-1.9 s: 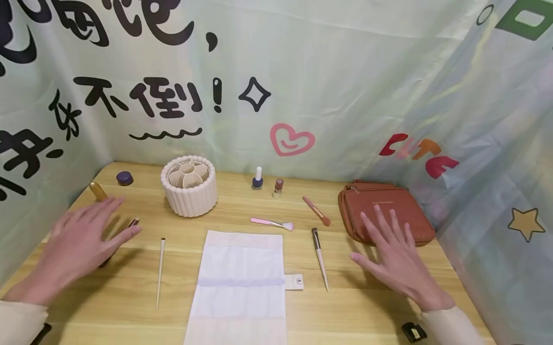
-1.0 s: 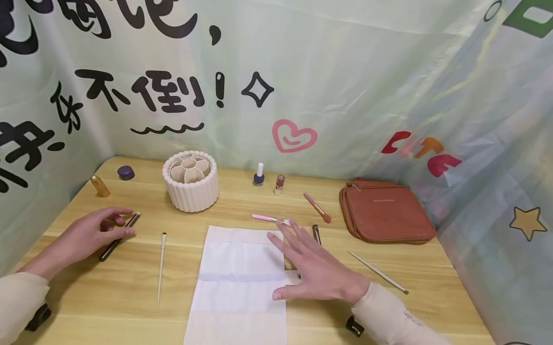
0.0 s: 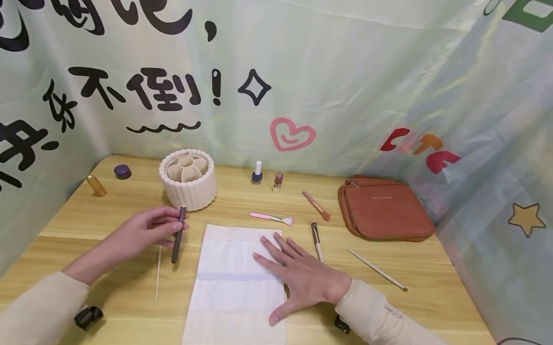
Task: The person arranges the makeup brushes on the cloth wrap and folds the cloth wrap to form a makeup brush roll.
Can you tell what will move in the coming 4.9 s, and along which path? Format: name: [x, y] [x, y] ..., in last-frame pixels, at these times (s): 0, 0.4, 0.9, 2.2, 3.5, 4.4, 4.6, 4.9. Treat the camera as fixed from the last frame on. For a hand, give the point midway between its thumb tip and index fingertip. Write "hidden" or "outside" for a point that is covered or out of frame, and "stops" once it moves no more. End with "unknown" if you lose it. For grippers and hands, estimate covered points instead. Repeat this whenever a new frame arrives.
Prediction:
pair of thin black makeup brushes: [179, 235] [206, 232] [208, 256] [206, 289] stops
thin white small-tipped brush: [158, 267] [158, 267] [158, 267] [158, 267] [148, 256] [155, 254] [155, 255] [154, 248]
left hand: [184, 221] [210, 221] [218, 236] [216, 266] [170, 246] [174, 250] [174, 251] [174, 240]

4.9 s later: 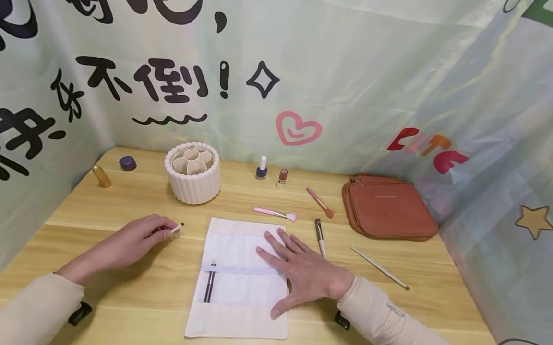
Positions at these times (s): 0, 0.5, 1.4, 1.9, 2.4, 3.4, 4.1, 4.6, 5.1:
thin white small-tipped brush: [159, 241] [204, 228] [231, 249] [227, 272] stops
left hand: [178, 233] [209, 208] [240, 222] [238, 251] [237, 260] [213, 274] unknown

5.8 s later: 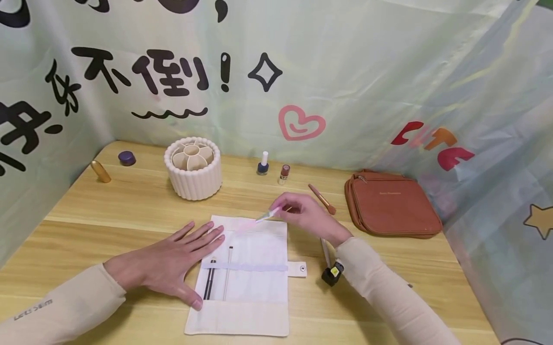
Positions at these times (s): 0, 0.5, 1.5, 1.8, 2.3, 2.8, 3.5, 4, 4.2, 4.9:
pink brush with silver ferrule: [264, 218] [261, 241] [248, 256] [246, 268] [245, 277] [243, 283] stops
white-handled brush with dark flat head: [325, 248] [325, 248] [325, 248] [325, 248] [325, 248] [325, 248] [325, 248] [325, 248] [325, 247] [318, 230]
right hand: [277, 215] [273, 226] [251, 235] [247, 248] [246, 254] [248, 265] [288, 229] [329, 226] [325, 231] [316, 211]

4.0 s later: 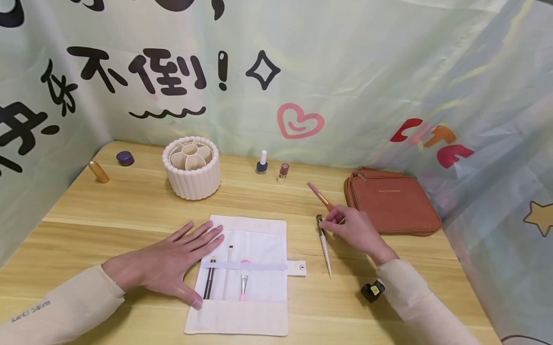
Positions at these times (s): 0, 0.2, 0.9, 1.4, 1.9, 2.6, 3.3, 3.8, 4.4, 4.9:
white-handled brush with dark flat head: [325, 246] [325, 245] [318, 228] [279, 217] [262, 248] [260, 270] [259, 275] stops
rose-gold makeup brush: [321, 197] [321, 197] [321, 197] [321, 197] [321, 197] [321, 197] [321, 197] [321, 197] [320, 199] [304, 199]
right hand: [329, 225] [325, 229] [315, 209] [285, 196] [266, 222] [266, 247] [276, 237] [324, 196] [324, 202] [311, 204]

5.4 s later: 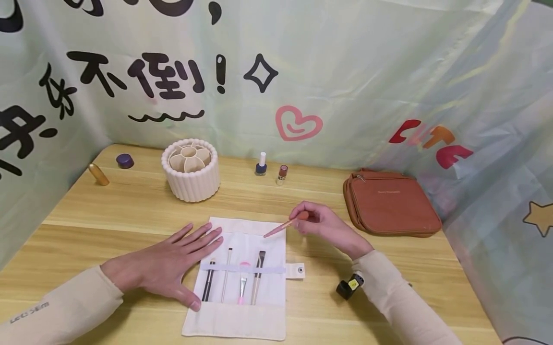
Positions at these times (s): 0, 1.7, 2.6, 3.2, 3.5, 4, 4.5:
rose-gold makeup brush: [287, 224] [268, 269] [267, 281] [267, 284] stops
right hand: [295, 223] [270, 247] [271, 261] [271, 272] [278, 259] [349, 247] [398, 263]

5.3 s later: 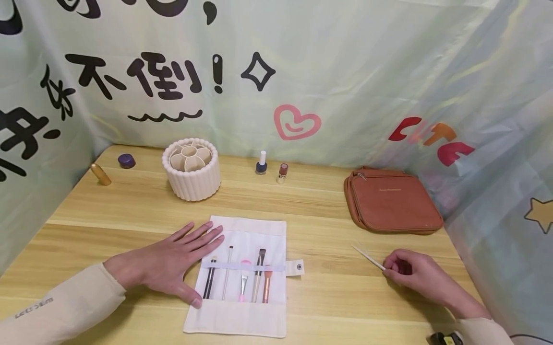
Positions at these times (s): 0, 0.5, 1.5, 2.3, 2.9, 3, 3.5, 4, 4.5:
long slim pale brush with gray tip: [382, 267] [379, 255] [303, 228] [280, 256] [277, 272] [277, 273] stops
right hand: [390, 273] [386, 258] [311, 212] [282, 235] [279, 252] [279, 252] [277, 259] [275, 265] [277, 275]

